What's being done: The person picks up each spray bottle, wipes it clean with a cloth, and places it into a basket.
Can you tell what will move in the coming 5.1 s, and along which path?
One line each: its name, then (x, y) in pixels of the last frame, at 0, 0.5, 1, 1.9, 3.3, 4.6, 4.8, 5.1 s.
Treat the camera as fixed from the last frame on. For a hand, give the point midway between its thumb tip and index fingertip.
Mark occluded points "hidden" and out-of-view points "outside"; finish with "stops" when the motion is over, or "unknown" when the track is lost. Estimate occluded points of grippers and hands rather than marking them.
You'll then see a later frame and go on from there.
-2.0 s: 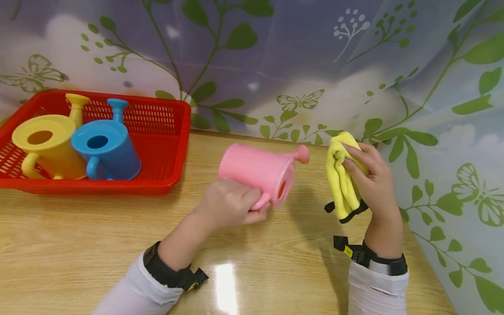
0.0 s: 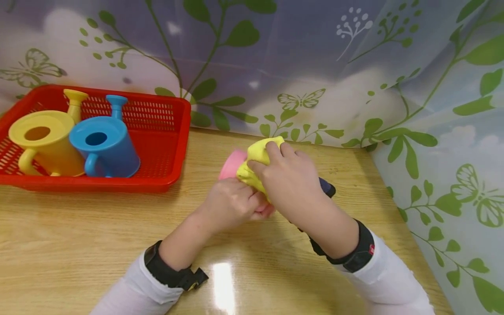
pink watering can: (234, 166) (232, 180) (232, 180) (249, 179) (254, 192) (254, 187) (254, 185) (252, 182)
yellow cloth with black trim: (258, 163) (244, 164) (242, 166) (289, 187) (267, 171) (278, 170) (288, 175) (304, 180)
left hand: (264, 199) (265, 206) (265, 205) (259, 205) (259, 210) (255, 209) stops
right hand: (259, 173) (243, 160) (239, 158) (277, 171) (250, 154) (263, 155) (269, 157) (283, 161)

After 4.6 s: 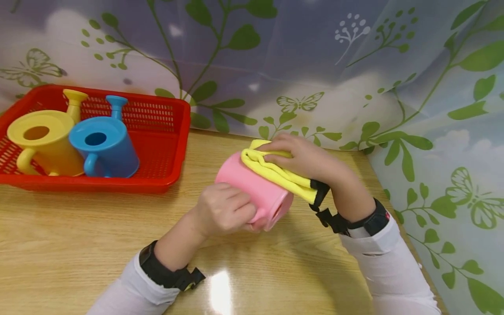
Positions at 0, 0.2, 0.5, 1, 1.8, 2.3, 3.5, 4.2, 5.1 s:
pink watering can: (254, 188) (253, 186) (251, 183) (252, 183) (257, 189) (257, 191) (250, 182) (247, 180) (248, 184)
yellow cloth with black trim: (277, 171) (287, 176) (302, 182) (314, 187) (274, 164) (264, 158) (304, 180) (307, 182) (270, 160)
left hand: (254, 210) (253, 209) (251, 208) (252, 209) (253, 213) (253, 216) (245, 206) (243, 204) (247, 207)
right hand: (262, 156) (268, 158) (282, 162) (291, 166) (259, 150) (251, 143) (283, 164) (288, 167) (254, 156)

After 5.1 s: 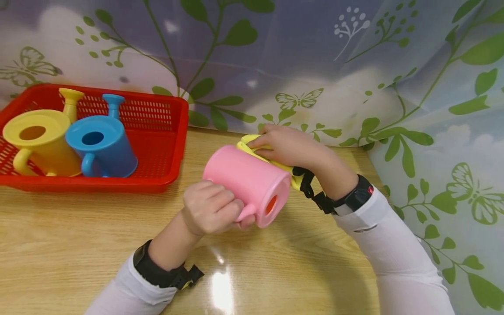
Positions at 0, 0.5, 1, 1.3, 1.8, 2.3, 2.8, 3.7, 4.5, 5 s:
pink watering can: (247, 183) (246, 182) (243, 179) (242, 180) (239, 176) (233, 168) (224, 156) (150, 126) (141, 130) (147, 140)
yellow cloth with black trim: (269, 158) (278, 164) (290, 174) (294, 173) (305, 171) (323, 164) (324, 175) (334, 178) (347, 181) (348, 185)
left hand: (247, 206) (244, 204) (240, 200) (239, 199) (236, 196) (226, 188) (203, 163) (106, 137) (133, 137) (147, 145)
right hand: (253, 154) (256, 156) (266, 159) (276, 161) (289, 158) (310, 145) (314, 153) (325, 155) (341, 157) (343, 163)

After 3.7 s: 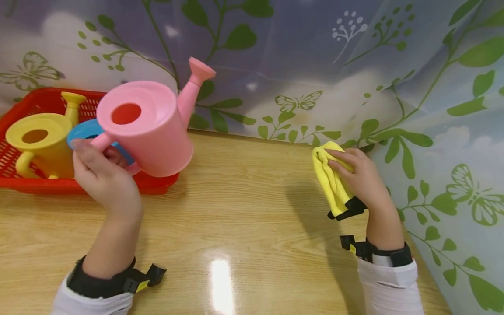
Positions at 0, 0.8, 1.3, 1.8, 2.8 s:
pink watering can: (150, 129) (141, 132) (148, 142) (150, 145) hidden
yellow cloth with black trim: (333, 180) (347, 182) (348, 187) (345, 189) (342, 192)
left hand: (106, 139) (133, 140) (147, 148) (154, 153) unknown
right hand: (325, 157) (341, 159) (343, 165) (339, 167) (335, 172)

